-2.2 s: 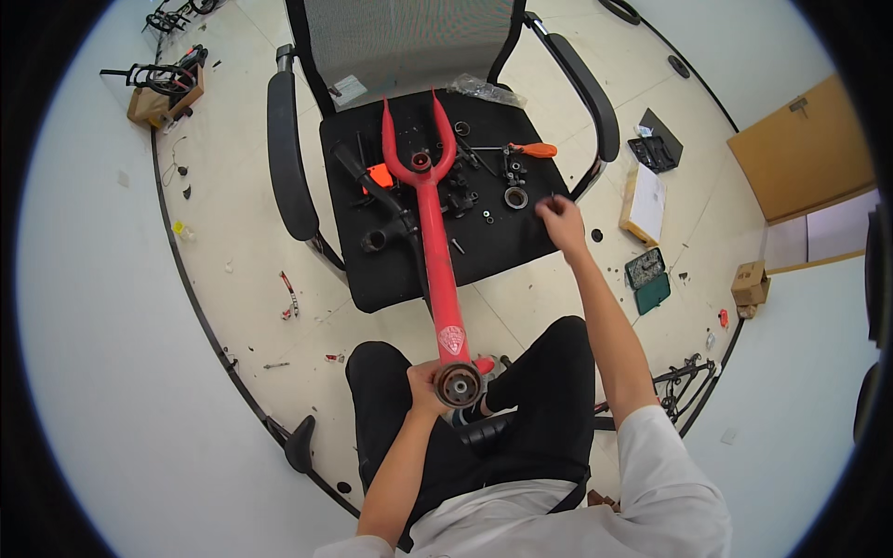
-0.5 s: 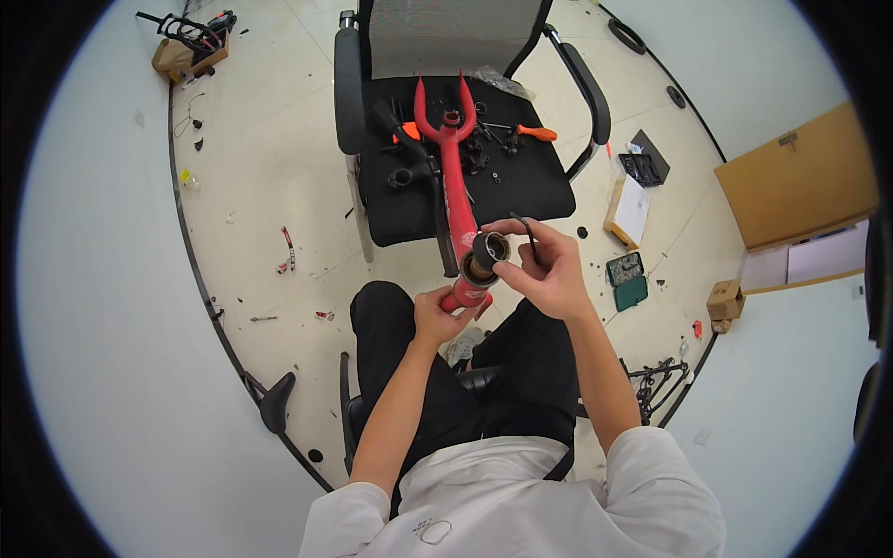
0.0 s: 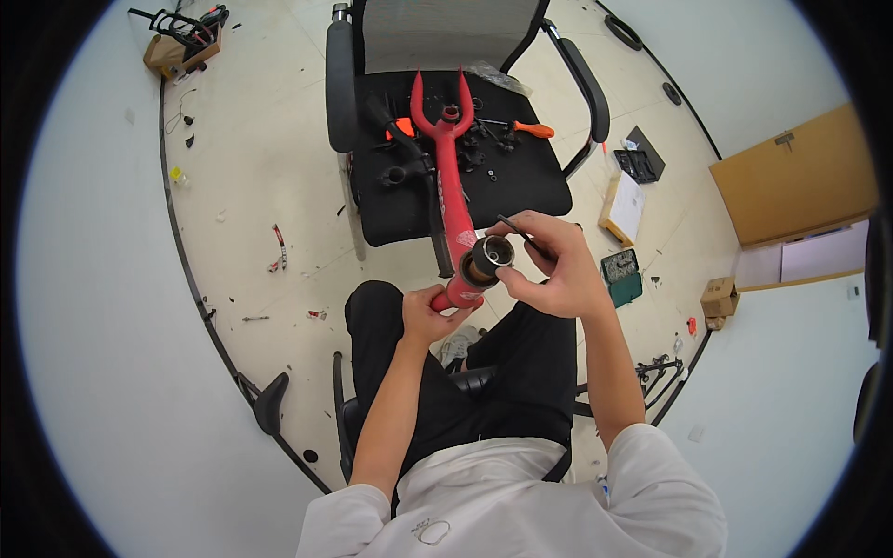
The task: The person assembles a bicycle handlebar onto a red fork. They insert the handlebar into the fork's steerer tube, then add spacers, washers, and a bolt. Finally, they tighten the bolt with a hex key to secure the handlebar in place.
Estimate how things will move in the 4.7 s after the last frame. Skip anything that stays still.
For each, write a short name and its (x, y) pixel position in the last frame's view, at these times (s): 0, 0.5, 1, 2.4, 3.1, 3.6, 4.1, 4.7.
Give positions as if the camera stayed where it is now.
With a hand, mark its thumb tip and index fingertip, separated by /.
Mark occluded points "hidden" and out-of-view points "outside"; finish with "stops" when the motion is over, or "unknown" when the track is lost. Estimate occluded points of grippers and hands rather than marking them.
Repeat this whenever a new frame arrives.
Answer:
red bicycle frame with fork: (453, 202) (452, 204) (455, 206) (456, 212) (435, 224) (448, 233) (459, 229) (456, 212)
black handlebar with stem: (423, 167) (423, 167) (423, 167) (423, 167) (423, 167) (411, 180) (431, 142) (602, 123)
black headset spacer ring: (493, 255) (489, 259) (493, 269) (489, 298) (423, 338) (464, 325) (493, 318) (493, 310)
black hex key: (522, 233) (520, 228) (526, 241) (534, 191) (524, 170) stops
left hand: (474, 303)/(454, 298) (475, 310)/(463, 296) (477, 309)/(460, 299) (474, 319)/(460, 308) (450, 314)/(442, 314) (464, 326)/(457, 306) (474, 325)/(453, 316) (477, 321)/(460, 311)
right hand: (508, 276)/(503, 234) (502, 278)/(493, 247) (484, 288)/(475, 247) (526, 204)/(536, 197) (460, 184)/(462, 178) (416, 189)/(398, 153) (416, 158)/(425, 129) (602, 132)/(595, 101)

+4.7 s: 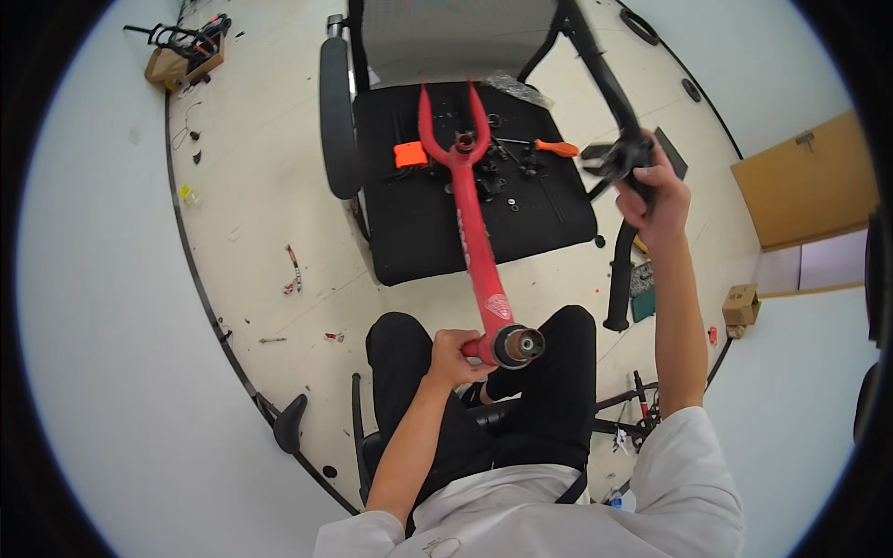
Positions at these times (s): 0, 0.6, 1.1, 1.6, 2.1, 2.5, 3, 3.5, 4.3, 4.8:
red bicycle frame with fork: (476, 244) (473, 240) (478, 244) (475, 237) (480, 237) (475, 237) (474, 237) (469, 246) (441, 227) (439, 231)
black handlebar with stem: (638, 156) (597, 273) (580, 274) (602, 335) (607, 357) (633, 352) (591, 272) (531, 191) (515, 189) (517, 194)
black headset spacer ring: (513, 347) (499, 323) (513, 317) (520, 320) (526, 318) (509, 314) (508, 319) (499, 360) (404, 326) (397, 329)
left hand: (497, 360)/(480, 349) (496, 353)/(484, 339) (501, 349)/(481, 342) (500, 349)/(486, 335) (504, 347)/(485, 336) (501, 349)/(489, 335) (500, 351)/(487, 337) (487, 365)/(473, 354) (460, 354)/(442, 334) (460, 357)/(436, 331)
right hand: (639, 171)/(630, 130) (592, 295)/(576, 246) (568, 290)/(558, 261) (600, 321)/(588, 297) (608, 340)/(598, 337) (636, 329)/(618, 325) (582, 259)/(581, 256) (522, 181)/(524, 186) (507, 183)/(510, 184) (521, 178)/(515, 185)

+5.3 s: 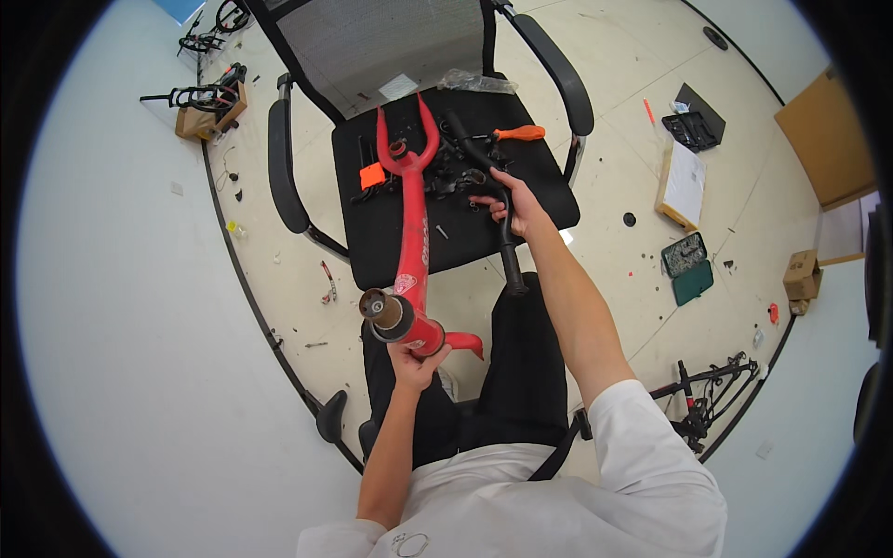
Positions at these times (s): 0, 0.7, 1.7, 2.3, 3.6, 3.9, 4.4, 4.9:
red bicycle frame with fork: (414, 234) (420, 230) (414, 220) (426, 217) (436, 231) stops
black handlebar with stem: (497, 186) (499, 192) (484, 199) (484, 199) (484, 199) (484, 199) (485, 195) (421, 303)
black headset spacer ring: (391, 317) (402, 306) (437, 265) (406, 331) (553, 205) (545, 179) (536, 189) (536, 189)
left hand: (446, 348)/(429, 330) (450, 338)/(442, 334) (463, 325)/(453, 323) (466, 330)/(458, 327) (475, 342)/(459, 328) (474, 352)/(457, 332) (473, 347)/(460, 331) (478, 342)/(465, 328)
right hand: (493, 168)/(482, 180) (489, 192)/(501, 185) (407, 300)/(414, 259) (404, 318)/(413, 279) (542, 204)/(563, 195) (536, 185)/(557, 166) (479, 194)/(516, 179) (482, 229)/(486, 229)

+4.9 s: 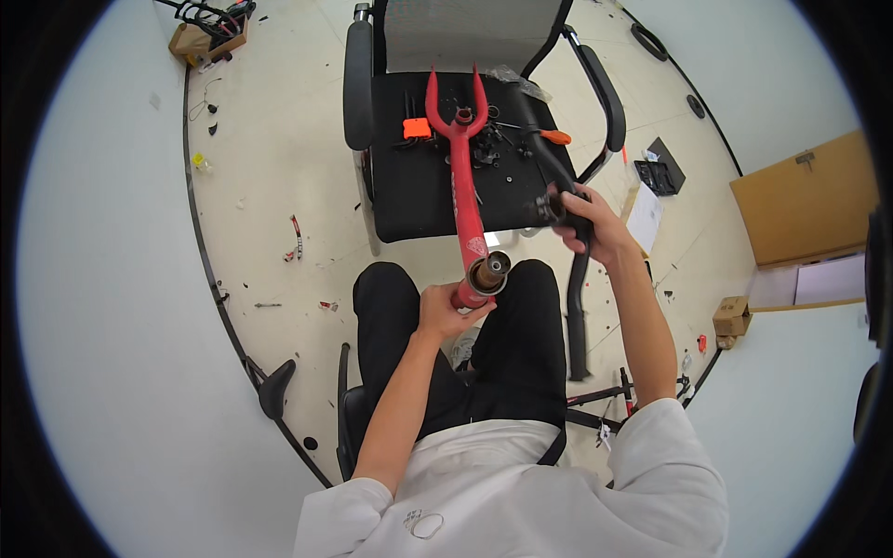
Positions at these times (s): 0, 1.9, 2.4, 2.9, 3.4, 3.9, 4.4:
black handlebar with stem: (579, 216) (534, 293) (477, 323) (472, 327) (495, 325) (503, 334) (499, 350)
right hand: (558, 192)/(551, 195) (532, 246)/(522, 261) (514, 336)/(500, 330) (511, 334)/(529, 311) (532, 298)/(549, 294) (592, 188)/(595, 185) (556, 199)/(549, 177)

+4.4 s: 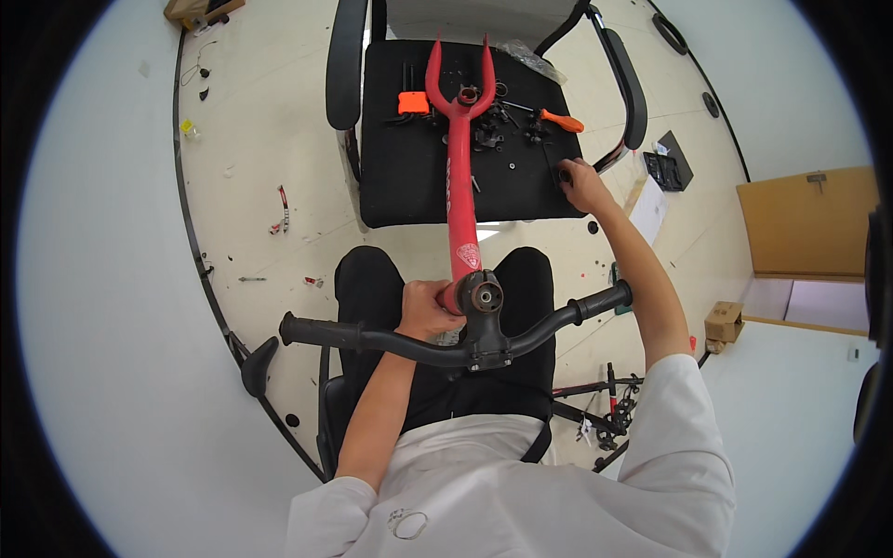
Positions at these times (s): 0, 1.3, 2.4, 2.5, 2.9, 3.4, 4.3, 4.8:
red bicycle frame with fork: (460, 195) (470, 189) (467, 194) (468, 194) (460, 176) (474, 151) (437, 190) (444, 197)
black handlebar with stem: (487, 356) (532, 314) (529, 333) (532, 334) (508, 283) (517, 198) (369, 302) (422, 332)
black headset spacer ring: (564, 174) (446, 321) (553, 198) (548, 190) (540, 179) stops
left hand: (471, 311)/(455, 293) (489, 297)/(456, 294) (481, 305)/(464, 287) (480, 306)/(465, 287) (480, 297)/(464, 281) (483, 276)/(463, 273) (443, 283)/(437, 282) (450, 291)/(437, 287)
right hand: (562, 189)/(557, 165) (511, 306)/(489, 272) (556, 204)/(564, 191) (548, 196)/(557, 181) (541, 194)/(548, 182) (460, 283)/(461, 270) (443, 304)/(445, 294) (546, 245)/(538, 241)

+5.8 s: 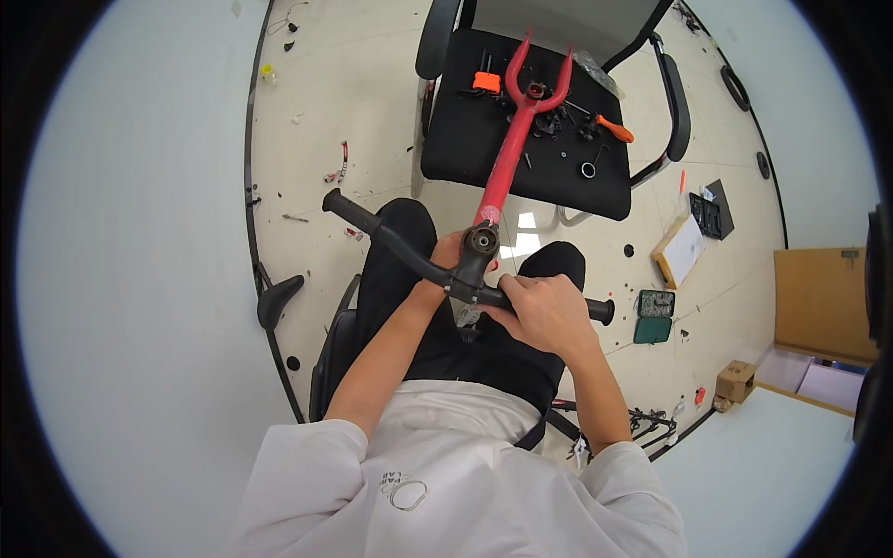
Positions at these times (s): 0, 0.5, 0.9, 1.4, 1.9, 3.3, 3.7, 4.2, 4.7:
red bicycle frame with fork: (504, 167) (504, 165) (508, 173) (509, 176) (511, 180) (523, 160) (521, 154) (523, 156) (518, 148)
black handlebar with stem: (463, 290) (478, 294) (479, 299) (499, 308) (505, 310) (568, 228) (579, 213) (578, 214) (558, 211)
left hand: (491, 253)/(481, 252) (494, 254)/(483, 246) (497, 256)/(489, 243) (500, 267)/(491, 247) (501, 272)/(492, 250) (502, 256)/(483, 252) (502, 254)/(492, 251) (499, 253)/(495, 239) (499, 252)/(487, 250)
right hand: (487, 309)/(516, 297) (501, 313)/(526, 289) (466, 315)/(511, 305) (509, 296)/(530, 290) (510, 284)/(534, 255) (535, 254)/(580, 247) (553, 240)/(579, 224) (564, 241)/(593, 199) (610, 255)/(630, 235)

